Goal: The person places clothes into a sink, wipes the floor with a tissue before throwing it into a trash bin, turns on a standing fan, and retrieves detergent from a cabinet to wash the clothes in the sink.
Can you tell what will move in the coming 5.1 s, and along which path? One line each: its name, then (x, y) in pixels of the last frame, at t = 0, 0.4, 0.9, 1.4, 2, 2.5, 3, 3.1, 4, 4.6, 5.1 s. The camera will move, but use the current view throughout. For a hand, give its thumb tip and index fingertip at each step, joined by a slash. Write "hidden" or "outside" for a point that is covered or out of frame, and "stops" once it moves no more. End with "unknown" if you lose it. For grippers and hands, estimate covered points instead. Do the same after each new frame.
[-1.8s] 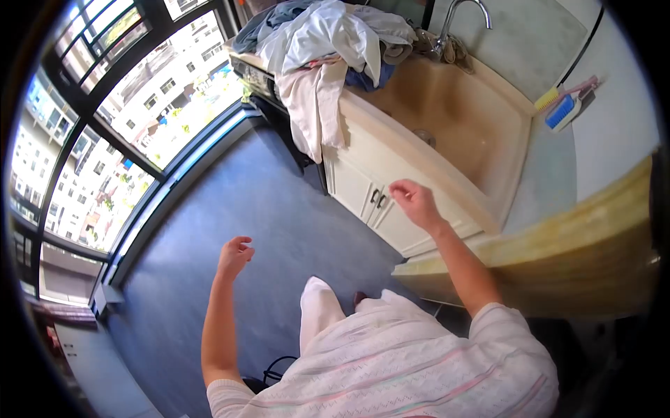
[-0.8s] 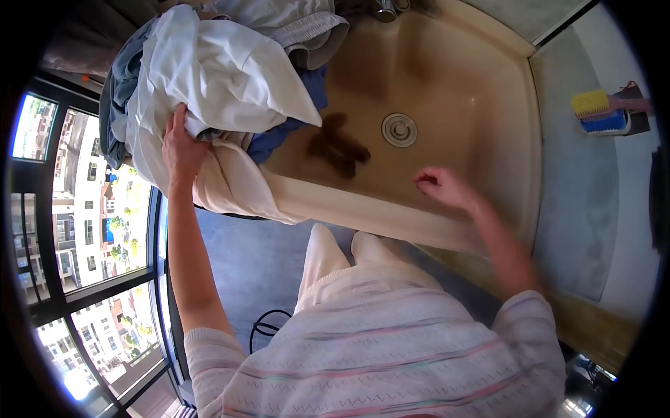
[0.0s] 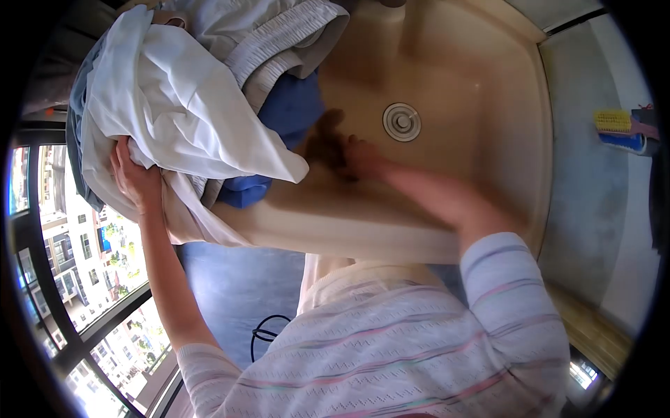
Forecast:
white shirt: (173, 110) (207, 95) (207, 95) (207, 95) (199, 87) (225, 97) (238, 115) (325, 110) (459, 186) (459, 186) hidden
pale pink trousers: (194, 214) (194, 214) (194, 214) (194, 214) (194, 214) (194, 214) (194, 214) (194, 214) (223, 145) (493, 178) (470, 312)
light gray shorts: (267, 37) (267, 37) (267, 37) (267, 37) outside outside outside outside outside (215, 60) (317, 137)
brown sheer socks: (330, 144) (346, 119) (299, 116) (339, 113) (374, 138) stops
left hand: (148, 153)/(126, 129) (255, 150)/(226, 67) (313, 105)/(326, 80) (356, 125)/(368, 74) (170, 96)/(137, 85) (213, 110)/(183, 84) (277, 135)/(262, 88) (402, 168)/(397, 112) (299, 121)/(294, 80) (230, 99)/(215, 67) (462, 234)/(489, 200)
right hand: (345, 166)/(347, 140) (348, 117)/(333, 111) (451, 151)/(451, 158) (439, 145)/(436, 147) (309, 35)/(306, 20) outside (415, 48)/(397, 32) (440, 48)/(405, 40) (399, 61)/(378, 30) (543, 83)/(538, 64) (428, 143)/(409, 109)

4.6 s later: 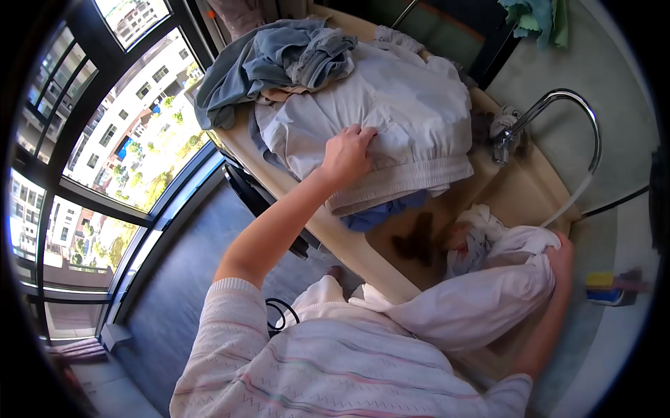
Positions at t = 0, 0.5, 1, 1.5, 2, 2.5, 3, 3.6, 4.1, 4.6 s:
pale pink trousers: (487, 293) (464, 332) stops
light gray shorts: (377, 125) (411, 210) (466, 245) (477, 250) (491, 256) stops
black garment: hidden (362, 124) (373, 124) (475, 220) (445, 261) (415, 254) (433, 238) (433, 223) (425, 178) (425, 178)
blue and gray clothes bunch: (382, 212) (382, 212) (382, 212) (382, 212) (382, 212) (382, 212) (382, 212) (382, 212) (353, 162) (395, 179)
left hand: (368, 154)/(373, 129) (460, 301)/(483, 288) (361, 158)/(361, 121) (511, 256)/(521, 238) (453, 251)/(471, 236) (403, 138)/(405, 131) (430, 221)/(440, 210) (408, 255)/(419, 256) (393, 169)/(393, 144) (452, 225)/(455, 216)
right hand: (549, 245)/(552, 232) (455, 256)/(455, 230) (469, 304)/(476, 277) (452, 308)/(453, 292) (462, 225)/(453, 212) (415, 223)/(414, 215) (467, 239)/(471, 232) (442, 228)/(447, 215) (436, 217)/(437, 203) (463, 180)/(450, 175)

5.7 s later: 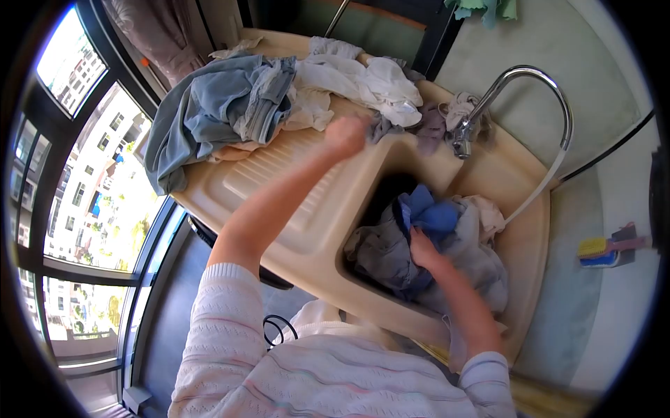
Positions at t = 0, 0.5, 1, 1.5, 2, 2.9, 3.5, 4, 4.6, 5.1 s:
pale pink trousers: (459, 334) (469, 331) (489, 285) hidden hidden hidden hidden hidden hidden hidden
blue and gray clothes bunch: (403, 238) (417, 232) (417, 232) (417, 232) (417, 232) (417, 232) hidden hidden hidden hidden
white garment with label: (351, 86) (370, 86) (383, 72) (516, 294) (475, 280) (476, 266) stops
light blue jeans: (220, 104) (220, 104) (220, 104) (220, 104) (208, 112) (340, 140) (460, 253) (478, 264) (388, 256) (506, 277)
beige bra and white cloth bunch: (241, 149) (241, 149) (241, 149) (241, 149) (241, 149) (242, 131) (243, 119) (263, 106) (446, 276) (450, 252)
left hand: (361, 141)/(369, 124) (341, 91)/(339, 84) outside (535, 227)/(544, 213) (261, 119)/(261, 100) (233, 202)/(215, 117) (247, 132)/(232, 95) (242, 93)/(243, 77) (431, 201)/(434, 203) (418, 298)/(439, 262)
right hand: (412, 243)/(411, 221) (459, 318)/(470, 290) (504, 263)/(507, 252) (517, 257)/(528, 236) (497, 259)/(505, 240) (530, 184)/(511, 154) (605, 292)/(602, 282) (610, 283)/(611, 276) (506, 275)/(510, 267) (450, 283)/(463, 252)

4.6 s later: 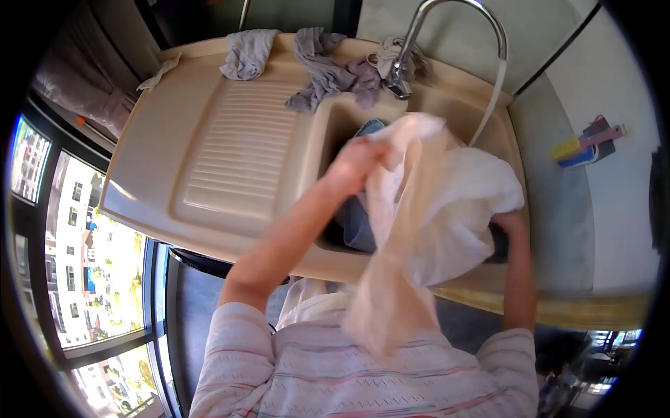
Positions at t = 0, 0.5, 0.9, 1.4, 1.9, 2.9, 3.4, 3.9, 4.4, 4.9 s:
light blue jeans: (361, 214) (486, 197) (486, 197) (434, 218) (406, 209) (385, 228) (389, 204) (380, 192) (385, 197) (374, 187)
beige bra and white cloth bunch: (424, 214) (420, 190) (410, 193) (357, 140) (340, 108) (448, 127) (445, 169) (453, 185) (459, 180) (450, 185)
left hand: (377, 143)/(382, 144) (403, 243)/(411, 202) (373, 200)/(379, 191) (295, 87)/(297, 75) outside (500, 19)/(500, 17) (425, 218)/(427, 193) (356, 195)/(356, 190) (400, 207)/(413, 191) (375, 233)/(387, 219)
right hand: (486, 196)/(487, 187) (432, 221)/(434, 187) (434, 215)/(432, 198) (463, 189)/(472, 160) (451, 192)/(456, 184) (355, 202)/(356, 181) (452, 213)/(447, 197) (466, 175)/(466, 171) (450, 178)/(453, 176) (423, 91)/(422, 88)

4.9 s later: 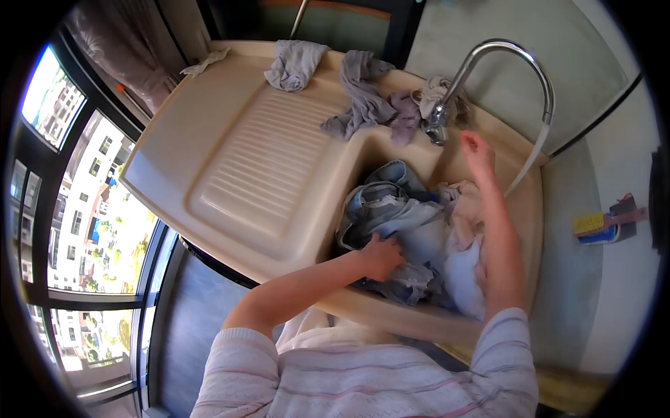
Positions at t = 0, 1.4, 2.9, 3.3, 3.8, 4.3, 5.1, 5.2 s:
white tissue: (206, 62) (215, 61) (504, 187) (495, 198) (457, 196) (437, 207) (451, 242) (450, 245)
left hand: (382, 275)/(397, 264) (214, 60)/(219, 61) (367, 227)/(376, 217) (375, 234)/(383, 226) (365, 218)/(373, 211) (364, 229)/(370, 225) stops
right hand: (462, 142)/(462, 137) (308, 170)/(310, 152) (508, 188)/(507, 181) (502, 185)/(500, 184) (462, 176)/(456, 189) (435, 185)/(432, 193) (461, 224)/(454, 226) (458, 224)/(448, 234)

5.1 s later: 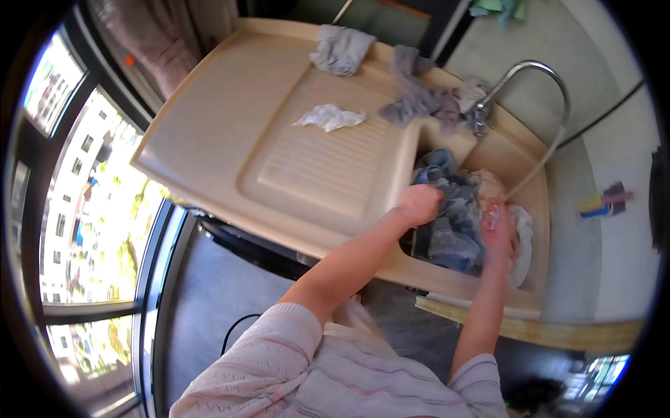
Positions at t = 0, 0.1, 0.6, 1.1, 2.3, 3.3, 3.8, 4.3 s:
white tissue: (493, 217) (494, 219) (502, 286) (500, 347) (535, 401) (566, 383) (583, 367) (585, 368)
left hand: (434, 205)/(438, 203) (434, 204)/(438, 202) (431, 203)/(433, 199) (497, 346)/(502, 343) (538, 397)/(539, 397) (570, 382)/(569, 382) (585, 364)/(584, 364) (586, 367)/(585, 368)
right hand: (501, 202)/(496, 203) (500, 202)/(493, 210) (466, 205)/(456, 209) (500, 354)/(500, 347) (534, 406)/(533, 406) (566, 383)/(565, 382) (583, 369)/(582, 368) (586, 371)/(586, 370)

